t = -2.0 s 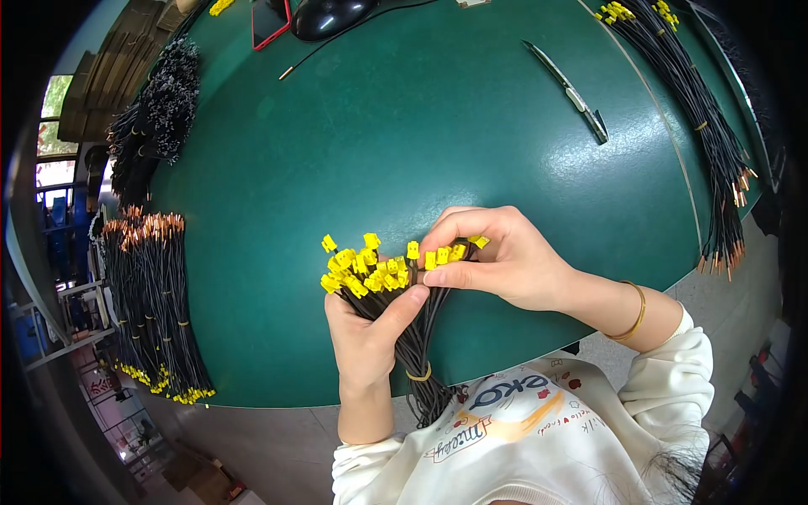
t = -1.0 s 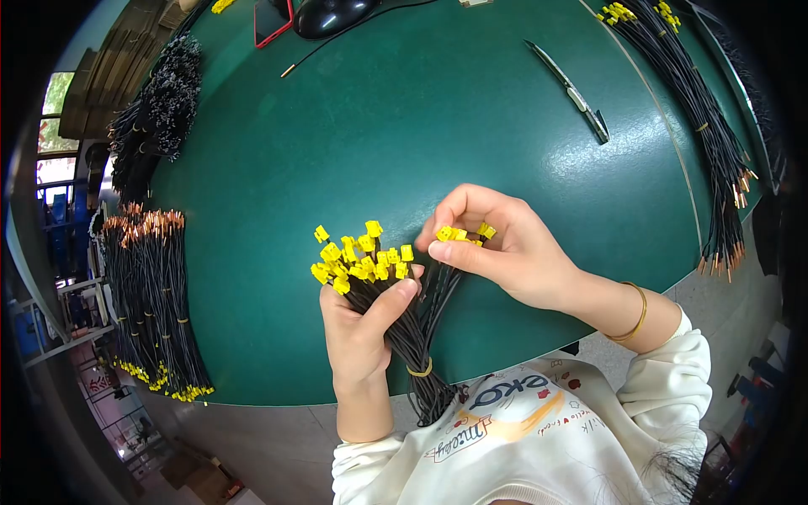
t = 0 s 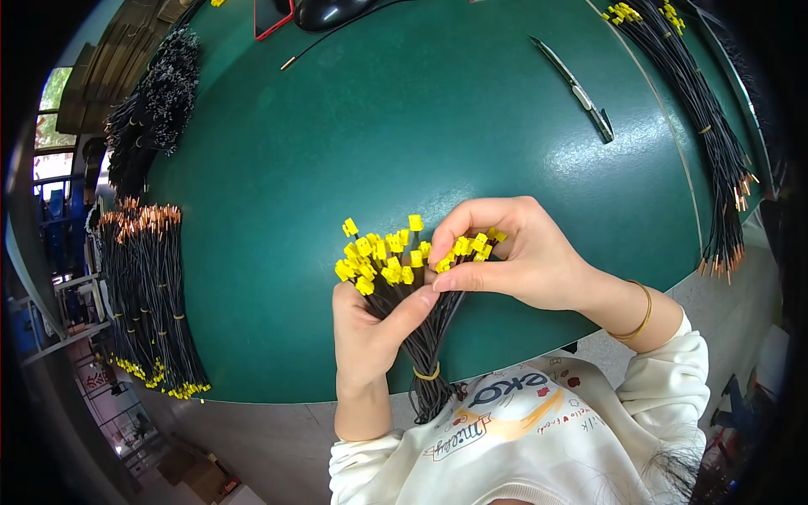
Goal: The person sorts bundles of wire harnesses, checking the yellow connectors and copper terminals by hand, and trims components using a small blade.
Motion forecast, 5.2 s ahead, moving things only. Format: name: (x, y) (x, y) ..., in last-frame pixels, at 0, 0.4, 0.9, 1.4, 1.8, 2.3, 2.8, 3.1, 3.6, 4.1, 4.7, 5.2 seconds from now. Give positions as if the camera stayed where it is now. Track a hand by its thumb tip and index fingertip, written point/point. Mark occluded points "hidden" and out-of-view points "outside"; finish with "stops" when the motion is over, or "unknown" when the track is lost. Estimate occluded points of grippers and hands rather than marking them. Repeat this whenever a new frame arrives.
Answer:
bundle of black wires with yellow connectors: (424, 331) (424, 331) (425, 333) (427, 337) (430, 337) (427, 334) (420, 338) (421, 338) (430, 324) (438, 323) (444, 330) (442, 333)
left hand: (433, 288)/(427, 266) (433, 293)/(424, 275) (439, 287)/(427, 266) (432, 299)/(423, 275) (436, 292)/(424, 271) (432, 288)/(421, 269) (430, 303)/(421, 253) (423, 306)/(420, 249) (432, 297)/(422, 260) (444, 293)/(434, 259) (445, 296)/(438, 269) (443, 295)/(440, 276)
right hand: (443, 286)/(442, 262) (440, 286)/(437, 259) (439, 286)/(432, 251) (443, 285)/(439, 248) (440, 290)/(435, 257) (441, 278)/(430, 241) (452, 252)/(432, 235) (452, 253)/(434, 236) (454, 245)/(471, 212) (449, 274)/(454, 250) (447, 284)/(457, 265) (446, 278)/(461, 253)

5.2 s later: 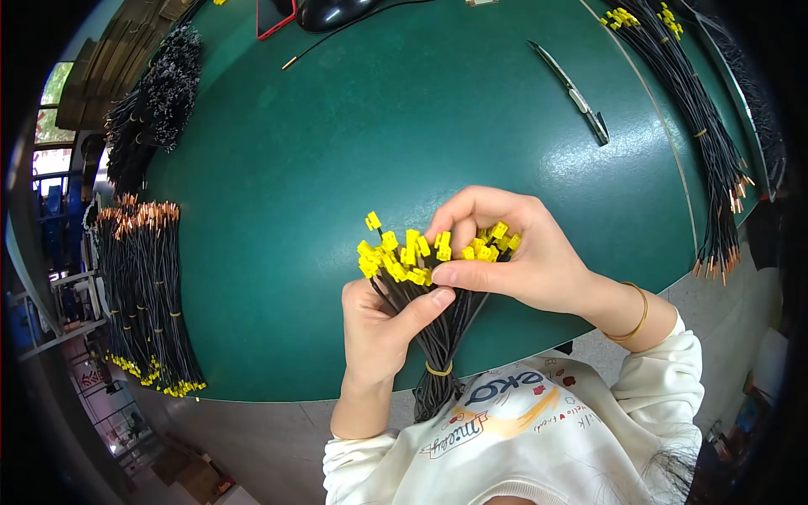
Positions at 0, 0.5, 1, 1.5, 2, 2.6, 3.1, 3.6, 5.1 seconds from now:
left hand: (441, 292)/(437, 273) (443, 290)/(437, 265) (439, 280)/(430, 257) (441, 283)/(433, 256) (441, 276)/(426, 254) (432, 280)/(422, 258) (446, 283)/(446, 268) (434, 279)/(425, 267) (450, 280)/(444, 255)
right hand: (444, 274)/(458, 250) (439, 267)/(456, 245) (446, 244)/(447, 217) (447, 262)/(441, 232) (445, 278)/(430, 236) (443, 258)/(440, 240) (444, 260)/(442, 238) (442, 264)/(431, 230) (440, 273)/(450, 234)

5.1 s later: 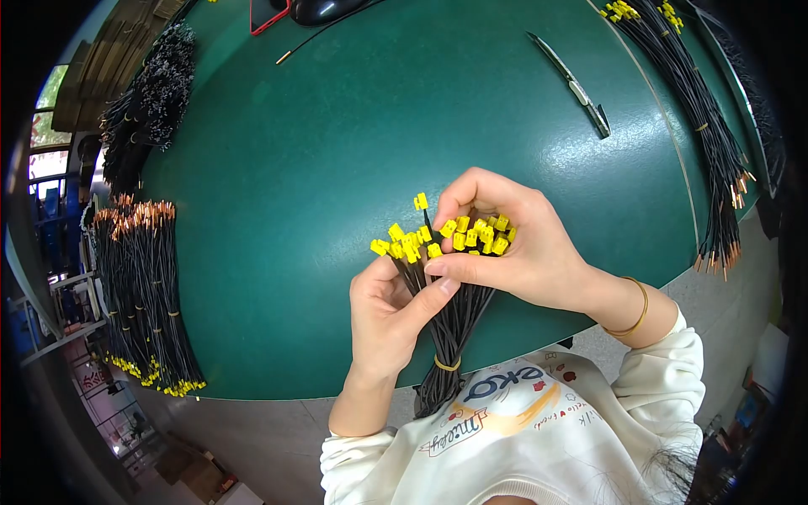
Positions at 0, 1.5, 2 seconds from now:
left hand: (449, 277)/(443, 251) (435, 293)/(436, 284) (426, 285)/(430, 270)
right hand: (438, 269)/(449, 230) (444, 284)/(439, 261) (444, 275)/(437, 258)

